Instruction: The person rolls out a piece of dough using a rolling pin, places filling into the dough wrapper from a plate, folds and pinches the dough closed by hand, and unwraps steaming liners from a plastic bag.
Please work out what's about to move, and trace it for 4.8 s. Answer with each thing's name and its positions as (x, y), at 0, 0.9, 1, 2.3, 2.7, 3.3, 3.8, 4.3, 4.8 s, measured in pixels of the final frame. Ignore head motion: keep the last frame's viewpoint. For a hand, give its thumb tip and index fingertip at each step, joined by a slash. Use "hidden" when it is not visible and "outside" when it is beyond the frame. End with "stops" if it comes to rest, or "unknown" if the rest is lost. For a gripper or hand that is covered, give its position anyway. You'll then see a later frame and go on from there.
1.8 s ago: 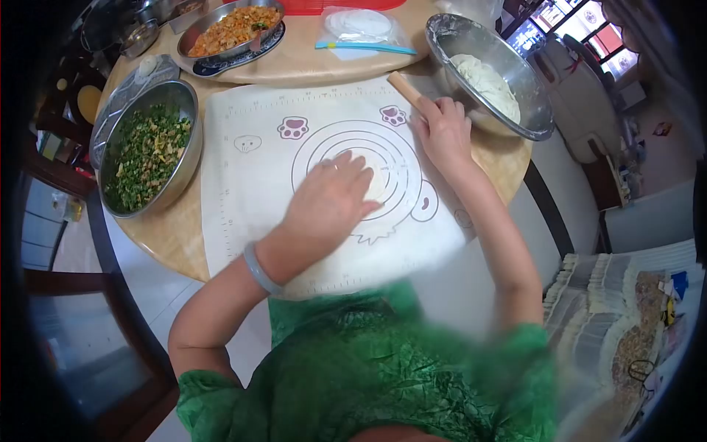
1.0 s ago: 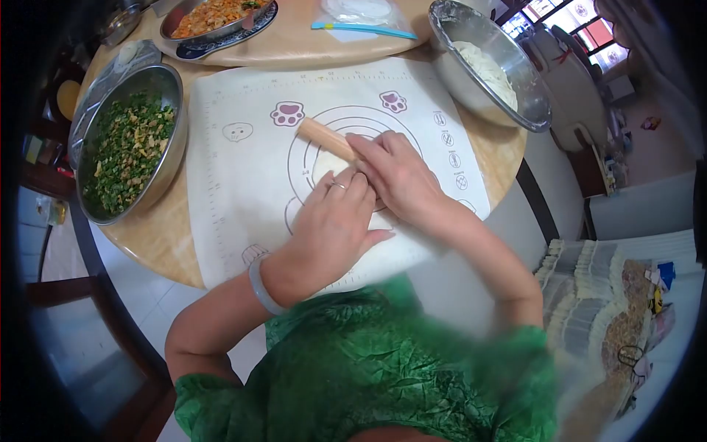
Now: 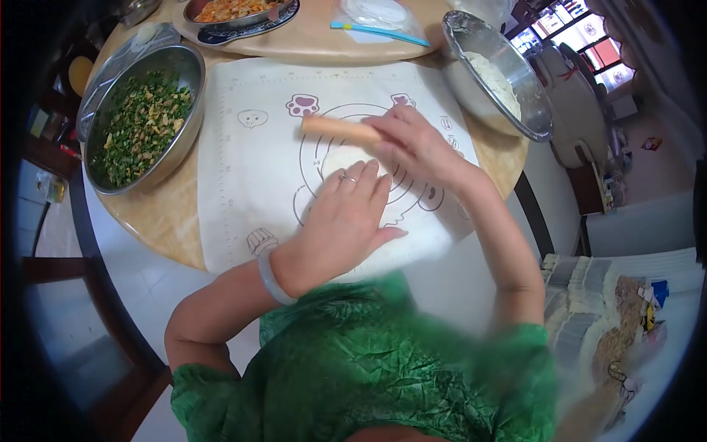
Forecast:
wooden rolling pin: (382, 139) (366, 115) (367, 116) (381, 166) (369, 168) (381, 126) (433, 122) (410, 132) (388, 151)
white dough wrapper: (352, 171) (358, 163) (362, 163) (369, 197) (362, 198) (351, 190) (384, 179) (359, 179) (359, 179)
left hand: (396, 233)/(383, 183) (389, 202)/(381, 167) (384, 189)/(379, 161) (373, 223)/(374, 197) (370, 227)/(375, 195) (342, 162)/(328, 150) (412, 147)/(402, 140) (332, 205)/(326, 193) (319, 178)/(313, 146)
right hand: (380, 147)/(369, 125) (361, 100)/(357, 88) (368, 118)/(366, 102) (394, 178)/(394, 166) (357, 147)/(354, 124) (394, 141)/(398, 128) (445, 150)/(446, 140) (432, 162)/(433, 149) (411, 176)/(414, 163)

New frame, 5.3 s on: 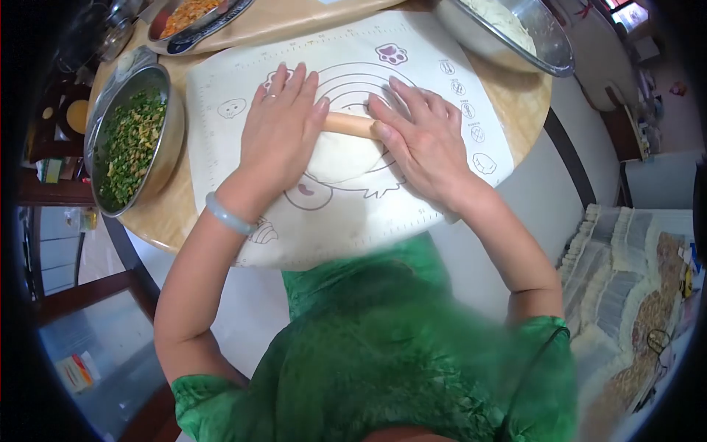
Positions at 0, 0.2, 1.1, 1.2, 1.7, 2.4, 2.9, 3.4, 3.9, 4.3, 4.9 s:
wooden rolling pin: (359, 126) (360, 106) (392, 52) (400, 45) (414, 75) (442, 92) (379, 145) (372, 107) (375, 102) (411, 58) (422, 58)
white dough wrapper: (342, 150) (342, 150) (354, 129) (354, 128) (349, 130) (362, 165) (361, 158) (361, 158) (361, 158) (361, 158) (373, 150)
left hand: (322, 101)/(313, 71) (325, 76)/(318, 44) (357, 178)/(354, 140) (358, 167)/(352, 138) (333, 119)/(305, 114) (330, 170)/(316, 170) (341, 106)/(334, 77) (348, 74)/(341, 43) (378, 176)/(375, 142) (355, 139)/(342, 117) (351, 119)/(331, 122)
right hand: (384, 129)/(379, 102) (386, 90)/(385, 63) (403, 67)/(404, 66) (415, 59)/(419, 56) (435, 94)/(439, 82) (467, 119)/(468, 106) (400, 163)/(404, 146) (412, 81)/(413, 63) (413, 120)/(411, 103) (435, 79)/(437, 66) (365, 96)/(376, 93)

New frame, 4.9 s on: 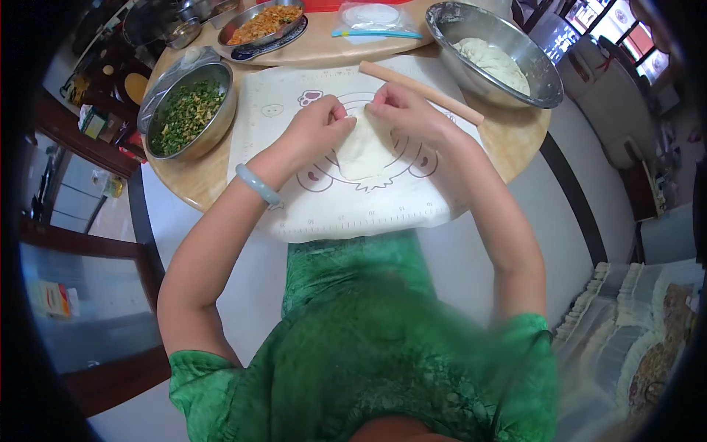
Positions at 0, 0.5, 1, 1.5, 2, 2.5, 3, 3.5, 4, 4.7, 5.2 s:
white dough wrapper: (363, 145) (305, 139) (247, 213) (230, 199) (185, 154) (245, 58) (252, 53) stops
metal spoon: (283, 28) (283, 28) (283, 28) (283, 28) (283, 28) outside (307, 11) (309, 7) (287, 26) outside (302, 3)
left hand: (353, 124)/(340, 125) (307, 100)/(296, 107) (251, 146)/(248, 141) (219, 189)/(234, 161) (178, 142)/(195, 110) (241, 52)/(250, 38) (247, 49)/(249, 49) (249, 48)/(253, 48) (254, 44)/(262, 37) (249, 52)/(257, 38) (247, 47)/(254, 37)
right hand: (366, 110)/(376, 111) (346, 83)/(341, 85) (252, 176)/(258, 168) (234, 173)/(242, 172) (280, 54)/(279, 34) outside outside/(308, 2) outside (304, 9)/(298, 9) outside outside

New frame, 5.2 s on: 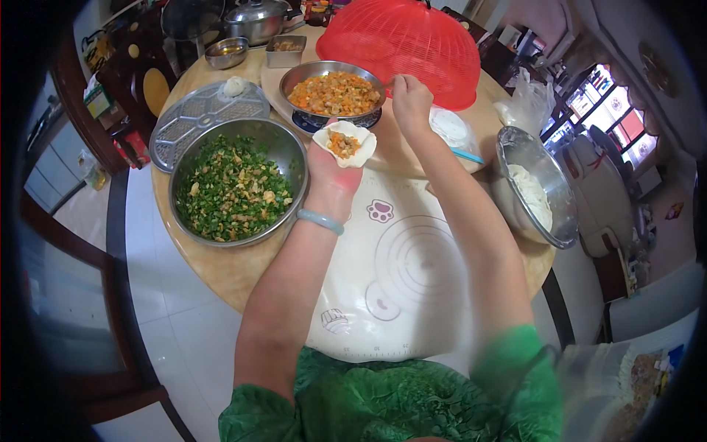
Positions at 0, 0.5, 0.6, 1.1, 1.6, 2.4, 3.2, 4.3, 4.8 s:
white dough wrapper: (345, 144) (346, 144) (346, 145) (345, 145) (347, 147) (378, 162) (408, 185) (417, 196) (420, 199)
metal spoon: (387, 86) (387, 92) (385, 90) (378, 138) (386, 117) stops
left hand: (326, 123)/(339, 115) (326, 128)/(341, 113) (326, 129)/(340, 114) (328, 127)/(343, 114) (329, 128)/(341, 120) (363, 138)/(381, 131) (391, 162)/(413, 156) (405, 171)/(430, 169) (409, 173)/(436, 173)
right hand: (399, 78)/(394, 81) (410, 88)/(403, 87) (410, 85)/(403, 84) (403, 152)/(400, 138) (433, 130)/(422, 123) (421, 178)/(415, 149) (446, 194)/(437, 185) (443, 205)/(447, 188) (445, 208)/(447, 181)

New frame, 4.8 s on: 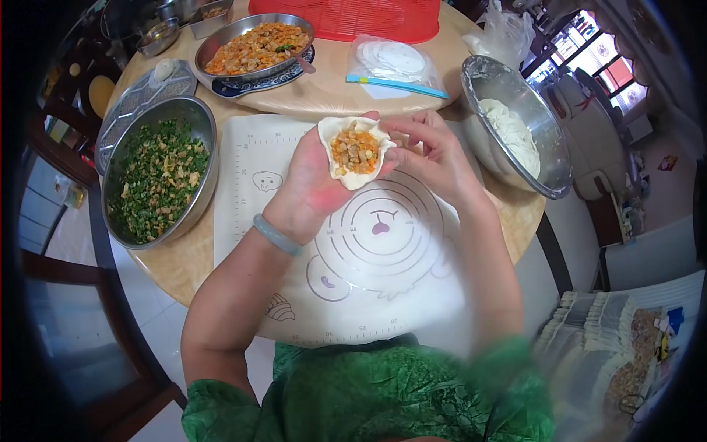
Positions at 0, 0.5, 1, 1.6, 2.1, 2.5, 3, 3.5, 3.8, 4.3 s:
white dough wrapper: (356, 150) (357, 152) (358, 151) (362, 164) (356, 147) (349, 149) (359, 154) (365, 121) (357, 136) (354, 140)
left hand: (338, 120)/(374, 115) (341, 121)/(377, 118) (343, 120)/(379, 123) (356, 126)/(395, 140) (335, 125)/(369, 127) (338, 120)/(363, 122) (353, 130)/(375, 136) (323, 100)/(358, 104) (332, 115)/(365, 110) (329, 114)/(362, 115)
right hand: (390, 158)/(389, 123) (390, 154)/(388, 125) (395, 156)/(399, 139) (390, 164)/(383, 138) (390, 155)/(389, 145) (373, 165)/(377, 147) (375, 164)/(378, 145) (389, 141)/(390, 138) (369, 155)/(382, 141) (370, 155)/(378, 138)

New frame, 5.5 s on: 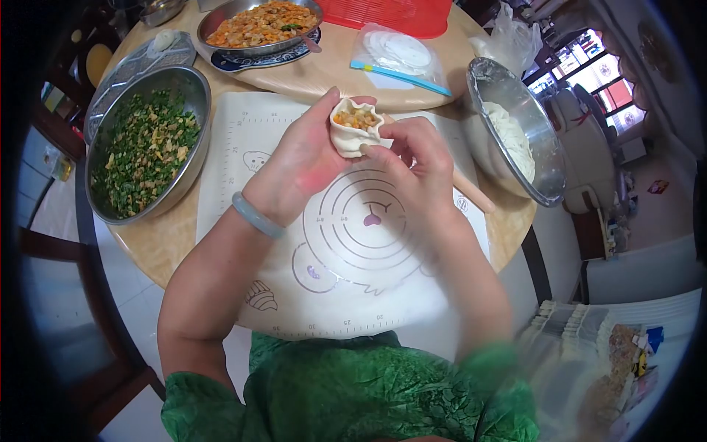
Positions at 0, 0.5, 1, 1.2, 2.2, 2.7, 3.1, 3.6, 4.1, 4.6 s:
white dough wrapper: (356, 127) (355, 125) (357, 132) (359, 133) (373, 128) (367, 143) (379, 129) (362, 131) (365, 140) (360, 142)
left hand: (333, 91)/(367, 99) (333, 92)/(366, 99) (336, 93)/(376, 106) (345, 94)/(377, 111) (351, 91)/(388, 104) (360, 102)/(386, 122) (351, 91)/(391, 104) (337, 90)/(369, 105) (350, 92)/(383, 118) (349, 95)/(375, 122)
right hand: (373, 151)/(384, 134) (387, 149)/(393, 130) (376, 155)/(386, 132) (382, 156)/(389, 139) (391, 143)/(394, 127) (375, 159)/(388, 130) (397, 136)/(398, 130) (376, 150)/(393, 119) (379, 147)/(387, 132) (379, 150)/(391, 122)

